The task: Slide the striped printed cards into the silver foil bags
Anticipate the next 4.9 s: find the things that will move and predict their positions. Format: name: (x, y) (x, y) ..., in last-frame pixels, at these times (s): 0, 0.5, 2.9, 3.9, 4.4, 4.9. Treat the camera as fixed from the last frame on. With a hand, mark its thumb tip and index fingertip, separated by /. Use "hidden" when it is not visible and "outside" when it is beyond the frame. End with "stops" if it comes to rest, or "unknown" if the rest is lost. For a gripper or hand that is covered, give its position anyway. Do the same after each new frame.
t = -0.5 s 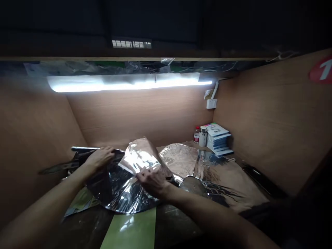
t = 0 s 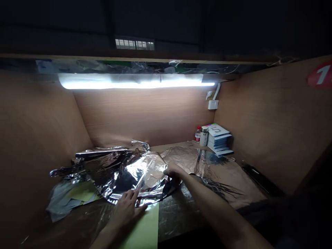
silver foil balloon: (148, 175) (147, 138) (194, 186) (212, 192) (212, 190) (207, 172)
left hand: (144, 202)/(141, 189) (124, 159)/(125, 154) (169, 199)/(171, 186) (224, 247)/(211, 220) (191, 192)/(197, 193) (196, 172)/(187, 179)
right hand: (160, 165)/(163, 168) (161, 127)/(166, 128) (201, 171)/(199, 178) (214, 179)/(211, 169) (203, 226)/(197, 220) (208, 160)/(208, 159)

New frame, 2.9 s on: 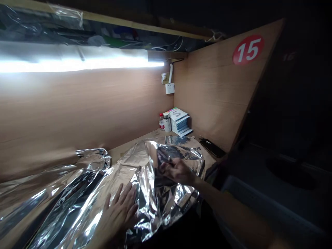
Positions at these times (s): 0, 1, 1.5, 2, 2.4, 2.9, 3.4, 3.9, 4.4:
silver foil balloon: (161, 181) (177, 180) (178, 176) (172, 161) (175, 162) (170, 173) (174, 169) (179, 165) (192, 208)
left hand: (136, 207)/(138, 190) (190, 226)/(180, 204) (158, 189)/(165, 186) (161, 165)/(155, 175) (160, 167)/(156, 173) (161, 187)/(163, 187) (163, 169)/(161, 163) (171, 171)/(170, 162) (183, 200)/(182, 194)
right hand: (163, 165)/(164, 171) (178, 167)/(174, 157) (173, 215)/(167, 212) (171, 150)/(171, 147) (174, 176)/(168, 167) (191, 177)/(190, 177) unknown

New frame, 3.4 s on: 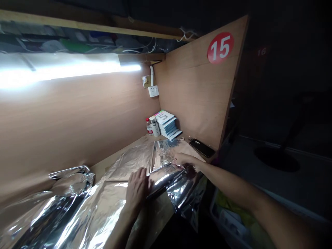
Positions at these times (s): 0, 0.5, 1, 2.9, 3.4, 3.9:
silver foil balloon: (163, 176) (169, 171) (182, 220) hidden hidden hidden
left hand: (150, 179)/(149, 172) (160, 180)/(159, 169) (171, 213)/(171, 205) unknown

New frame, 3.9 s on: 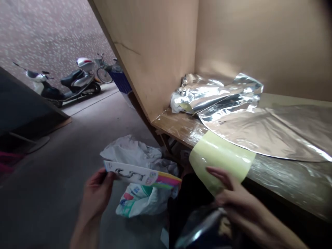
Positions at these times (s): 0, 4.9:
silver foil balloon: (202, 227) (246, 169)
white printed card sleeve with colored stripes: (141, 176) (227, 139)
left hand: (114, 172)/(113, 170) (218, 135)/(239, 125)
right hand: (216, 209)/(211, 210) (251, 198)/(242, 172)

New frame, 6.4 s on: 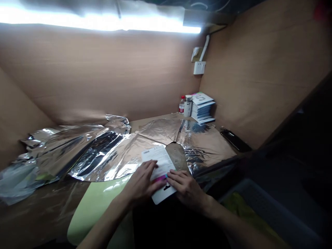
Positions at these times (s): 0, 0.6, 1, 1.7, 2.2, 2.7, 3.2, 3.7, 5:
white printed card sleeve with colored stripes: (160, 172) (158, 169) (157, 165) (157, 163) (156, 164) (156, 164) (156, 164) (156, 164) (170, 161)
left hand: (166, 180)/(162, 166) (164, 195)/(166, 182) (158, 182)/(160, 188) (154, 176)/(158, 176) (124, 194)/(124, 177) stops
right hand: (173, 189)/(164, 180) (175, 189)/(165, 176) (170, 177)/(171, 175) (166, 194)/(159, 180) (139, 181)/(134, 183) (131, 181)/(132, 183) (162, 168)/(164, 166) (161, 172)/(163, 169) (191, 159)/(197, 162)

